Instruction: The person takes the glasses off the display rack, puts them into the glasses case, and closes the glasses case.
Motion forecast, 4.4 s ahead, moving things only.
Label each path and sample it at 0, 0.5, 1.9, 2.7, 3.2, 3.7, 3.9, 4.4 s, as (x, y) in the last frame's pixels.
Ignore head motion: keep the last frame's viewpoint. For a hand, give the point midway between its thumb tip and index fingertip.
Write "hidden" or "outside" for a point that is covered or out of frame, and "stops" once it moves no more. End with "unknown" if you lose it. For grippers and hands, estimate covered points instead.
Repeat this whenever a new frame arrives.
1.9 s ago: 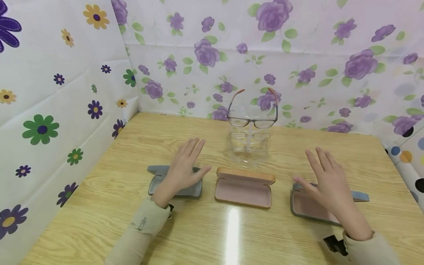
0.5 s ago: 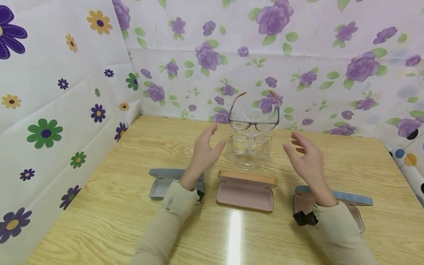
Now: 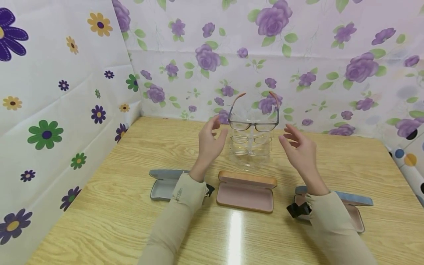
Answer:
dark-framed glasses with orange temples: (253, 123) (253, 124) (253, 128) (255, 137) (255, 144) (253, 151) (253, 154) (251, 161)
left hand: (221, 123) (227, 122) (225, 127) (226, 135) (225, 141) (223, 147) (222, 149) (219, 152)
right hand: (279, 130) (272, 124) (271, 130) (276, 139) (277, 147) (277, 154) (277, 158) (275, 166)

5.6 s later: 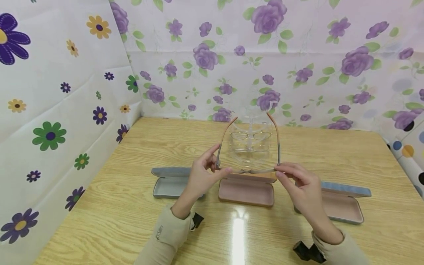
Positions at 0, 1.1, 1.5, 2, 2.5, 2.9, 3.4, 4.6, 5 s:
dark-framed glasses with orange temples: (248, 170) (249, 177) (249, 177) (248, 177) (248, 177) (247, 177) (248, 178) stops
left hand: (223, 154) (227, 162) (228, 163) (227, 164) (226, 163) (226, 165) (226, 166) (231, 168) (233, 168)

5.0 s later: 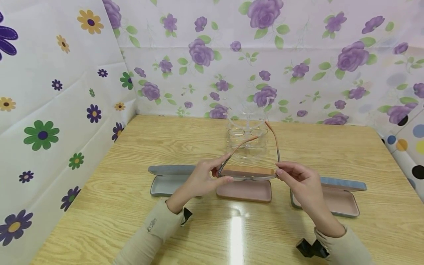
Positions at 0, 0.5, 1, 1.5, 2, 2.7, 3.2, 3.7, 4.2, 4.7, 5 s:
left hand: (230, 166) (230, 167) (231, 170) (231, 172) (233, 171) (232, 173) (233, 174) stops

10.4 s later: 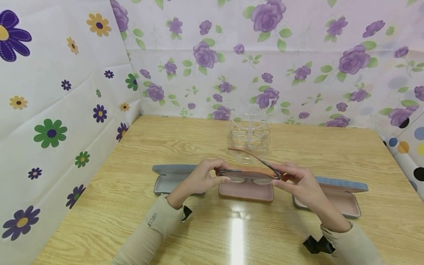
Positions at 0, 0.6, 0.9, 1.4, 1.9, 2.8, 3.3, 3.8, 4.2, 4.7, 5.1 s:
dark-framed glasses with orange temples: (249, 177) (250, 176) (250, 176) (250, 175) (251, 175) (249, 176) (245, 177) (238, 177) (229, 178) (222, 178) (215, 179)
left hand: (229, 175) (229, 175) (230, 175) (230, 173) (230, 167) (225, 169) (221, 171) (214, 172) (206, 172) (199, 171) (192, 172)
right hand: (267, 171) (268, 174) (269, 174) (268, 175) (269, 176) (265, 177) (264, 177) (256, 177) (249, 178) (241, 178) (235, 179)

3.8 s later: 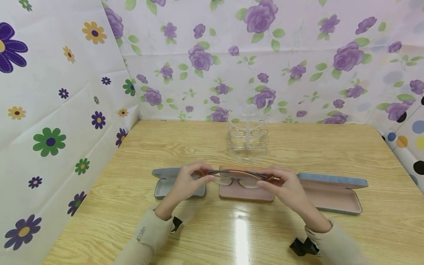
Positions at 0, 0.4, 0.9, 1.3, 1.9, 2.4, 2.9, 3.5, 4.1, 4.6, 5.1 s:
dark-framed glasses with orange temples: (236, 178) (228, 179) (221, 179) (214, 181) (208, 181) (202, 184) (196, 185) (188, 187) (182, 186) stops
left hand: (212, 174) (205, 174) (197, 173) (191, 175) (184, 176) (179, 179) (174, 181) (167, 183) (162, 184) stops
right hand: (254, 177) (247, 178) (240, 179) (233, 180) (228, 182) (222, 183) (216, 183) (208, 184) (202, 182) (197, 185) (196, 184)

